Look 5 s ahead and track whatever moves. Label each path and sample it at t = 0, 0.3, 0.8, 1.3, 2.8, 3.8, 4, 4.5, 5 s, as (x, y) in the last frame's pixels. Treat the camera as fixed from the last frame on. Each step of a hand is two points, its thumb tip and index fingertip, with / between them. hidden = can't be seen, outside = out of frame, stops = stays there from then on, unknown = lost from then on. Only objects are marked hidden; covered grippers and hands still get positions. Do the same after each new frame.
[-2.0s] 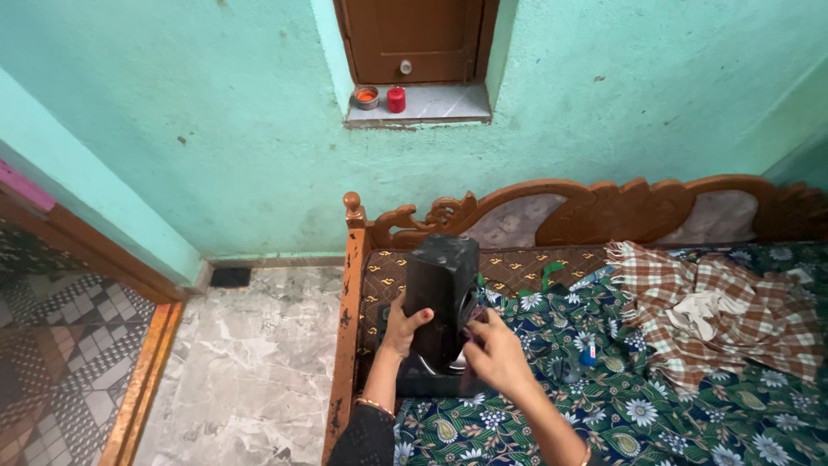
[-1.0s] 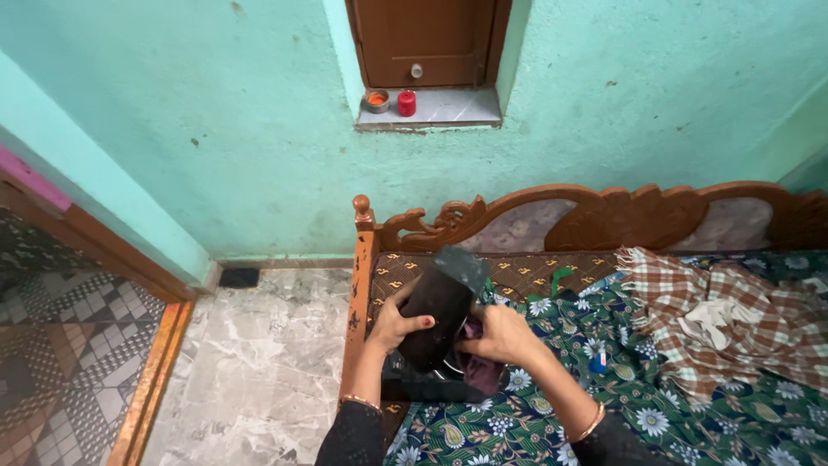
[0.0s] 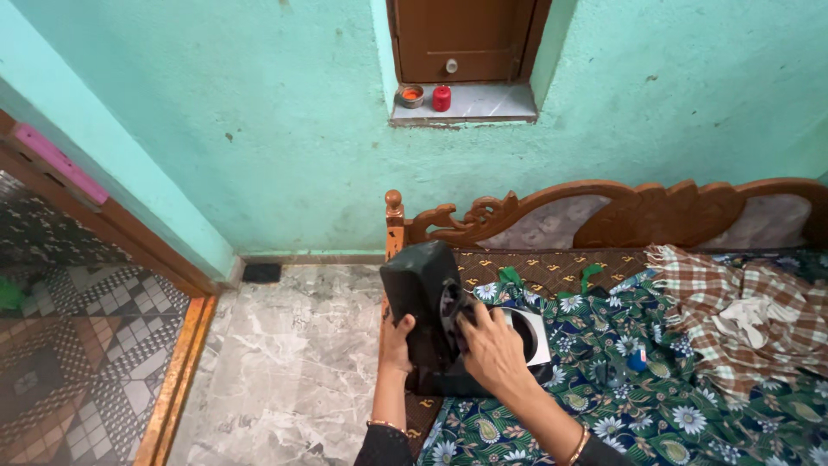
small black speaker: (424, 304) (417, 309) (409, 299) (406, 298) (427, 289) (414, 307) (417, 303) (406, 305) (425, 298)
purple cloth: (463, 311) (454, 365) (453, 331) (463, 322) (427, 270) (431, 314) (445, 329) (402, 296) (430, 277)
left hand: (411, 319)/(405, 289) (402, 328)/(399, 298) (383, 317)/(396, 303) (387, 305)/(397, 294) (414, 290)/(403, 275) (385, 330)/(400, 297) (394, 320)/(415, 302) (402, 313)/(408, 298) (418, 295)/(409, 286)
right hand: (467, 345)/(459, 318) (454, 355)/(448, 332) (462, 335)/(454, 317) (473, 336)/(463, 319) (425, 279)/(426, 247) (434, 333)/(430, 292) (412, 366)/(402, 327) (402, 306)/(399, 260) (421, 272)/(427, 221)

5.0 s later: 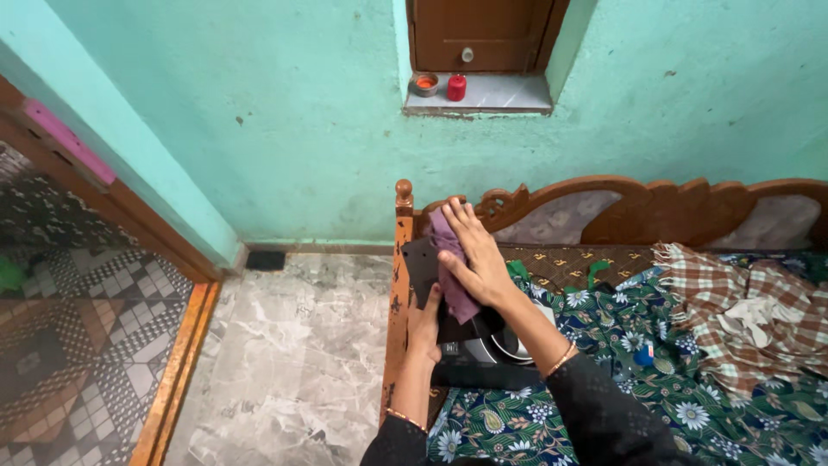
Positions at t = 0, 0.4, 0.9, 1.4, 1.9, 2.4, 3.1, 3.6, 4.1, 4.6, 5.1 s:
small black speaker: (440, 287) (416, 272) (436, 280) (431, 276) (433, 289) (420, 266) (426, 274) (417, 273) (417, 268) (464, 263) (457, 294)
purple cloth: (450, 265) (442, 314) (454, 278) (434, 301) (440, 258) (434, 265) (446, 250) (444, 289) (457, 264) (457, 275) (458, 286)
left hand: (434, 284)/(423, 276) (399, 273)/(403, 271) (417, 286)/(431, 277) (409, 285)/(423, 277) (417, 287)/(430, 277) (401, 276)/(430, 264) (400, 284)/(441, 262) (387, 283)/(427, 260) (394, 279)/(438, 264) (406, 274)/(402, 258) (422, 304)/(423, 273)
right hand: (441, 259)/(448, 209) (449, 346)/(444, 302) (453, 288)/(457, 241) (442, 313)/(427, 283) (441, 264)/(440, 228) (442, 270)/(438, 249) (448, 285)/(447, 260) (454, 321)/(448, 306) (435, 313)/(444, 282) (509, 263)/(480, 254) (480, 292)/(457, 300)

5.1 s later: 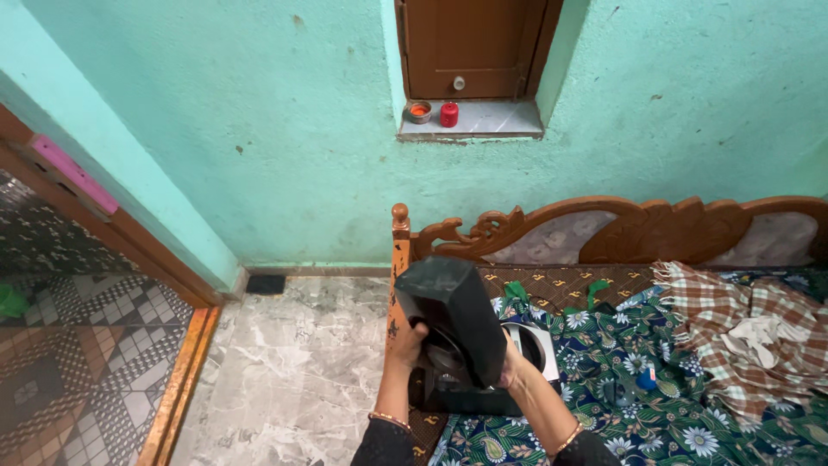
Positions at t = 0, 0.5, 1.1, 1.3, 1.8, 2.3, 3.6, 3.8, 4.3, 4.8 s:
small black speaker: (455, 318) (423, 311) (425, 315) (428, 315) (413, 310) (414, 306) (468, 330) (476, 319) (490, 324) (490, 348)
purple cloth: (452, 313) (453, 324) (445, 325) (433, 276) (440, 324) (482, 292) (460, 276) (466, 273) (518, 323) (494, 334)
left hand: (419, 329)/(421, 297) (398, 309)/(409, 300) (393, 311)/(407, 302) (410, 309)/(422, 304) (378, 311)/(409, 297) (370, 313)/(400, 297) (474, 356)/(449, 294) (486, 341)/(455, 281) (497, 350)/(459, 309) (487, 368)/(461, 330)
right hand: (478, 316)/(455, 325) (453, 348)/(452, 301) (452, 370)/(436, 332) (437, 323)/(427, 281) (447, 354)/(441, 316) (491, 298)/(481, 276) (474, 293)/(455, 273) (477, 292)/(462, 267) (523, 320)/(513, 303) (502, 356)/(493, 332)

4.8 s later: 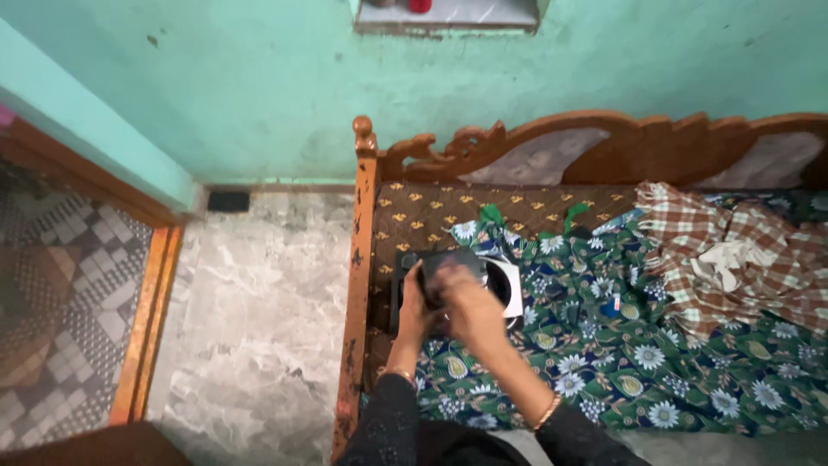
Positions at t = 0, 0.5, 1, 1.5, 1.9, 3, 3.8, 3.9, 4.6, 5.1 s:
purple cloth: (446, 274) (459, 285) (441, 286) (438, 281) (442, 280) (437, 257) (421, 259) (415, 275) (437, 256) (461, 278)
right hand: (454, 297)/(445, 272) (475, 311)/(453, 279) (453, 319)/(436, 291) (452, 317)/(432, 292) (459, 308)/(440, 286) (452, 284)/(432, 263) (437, 282)/(413, 267) (438, 302)/(410, 287) (451, 278)/(428, 256) (464, 269)/(444, 257)

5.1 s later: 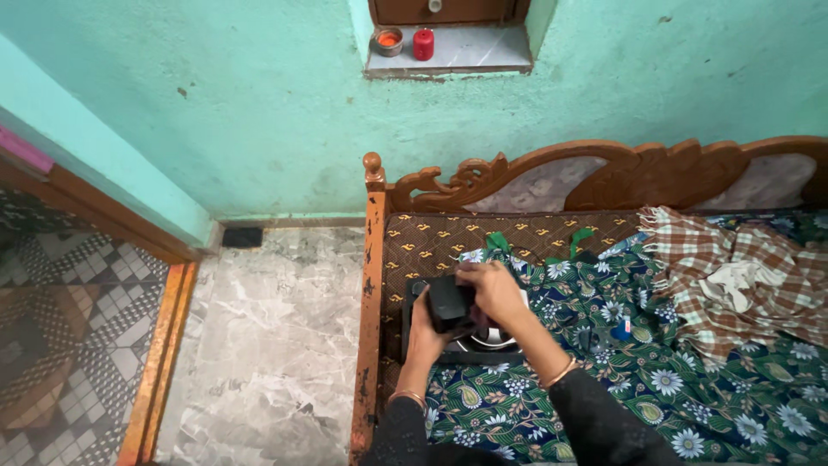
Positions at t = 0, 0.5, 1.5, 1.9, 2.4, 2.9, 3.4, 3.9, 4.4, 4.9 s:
small black speaker: (453, 303) (429, 287) (448, 289) (465, 292) (459, 287) (451, 274) (461, 281) (474, 322) (465, 325) (435, 291)
purple cloth: (476, 298) (445, 271) (491, 297) (513, 305) (503, 316) (488, 288) (509, 290) (511, 274) (492, 291) (443, 302)
left hand: (464, 329)/(426, 289) (428, 300)/(426, 288) (442, 290)/(434, 275) (431, 280)/(441, 275) (412, 287)/(438, 279) (433, 277)/(450, 268) (431, 305)/(461, 286) (452, 344)/(462, 297) (453, 350)/(450, 286) (422, 317)/(438, 292)
right hand: (479, 289)/(459, 278) (446, 297)/(441, 264) (489, 303)/(488, 268) (505, 258)/(472, 277) (508, 274)/(479, 276) (481, 297)/(494, 267) (508, 259)/(496, 249) (494, 257)/(479, 251) (485, 283)/(473, 276) (452, 327)/(444, 300)

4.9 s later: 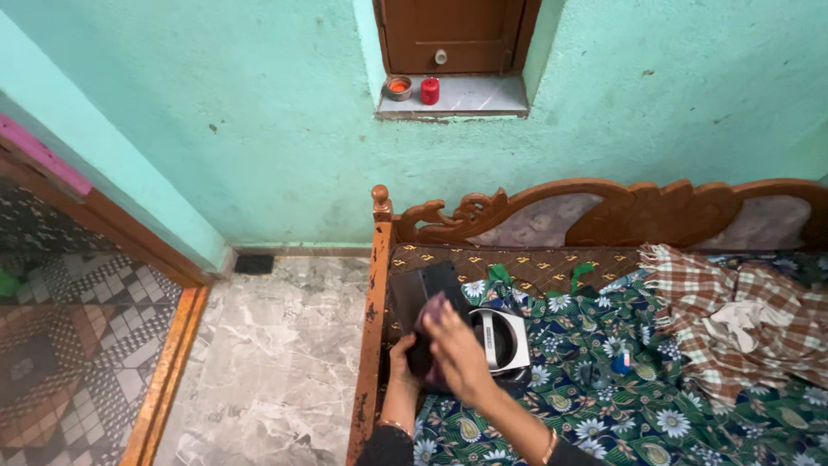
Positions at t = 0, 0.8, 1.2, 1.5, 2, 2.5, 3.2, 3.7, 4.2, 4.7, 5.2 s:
small black speaker: (428, 315) (407, 310) (427, 315) (416, 308) (433, 305) (433, 307) (429, 310) (433, 311) (415, 295) (412, 294) (408, 291)
purple cloth: (432, 321) (443, 342) (435, 268) (413, 305) (479, 337) (479, 292) (433, 296) (449, 294) (460, 331) (436, 335) (430, 340)
left hand: (413, 338)/(431, 317) (388, 330)/(405, 309) (403, 329)/(422, 321) (399, 321)/(413, 312) (388, 286)/(404, 289) (410, 290)/(401, 281) (424, 297)/(397, 279) (426, 297)/(397, 277) (400, 287)/(374, 281) (408, 279)/(369, 281) (410, 282)/(371, 277)
right hand: (440, 346)/(433, 319) (446, 330)/(446, 304) (434, 259)/(430, 238) (416, 321)/(409, 294) (470, 318)/(459, 290) (472, 273)/(473, 258) (440, 307)/(427, 293) (452, 295)/(445, 282) (453, 331)/(456, 318) (440, 368)/(420, 342) (437, 350)/(419, 338)

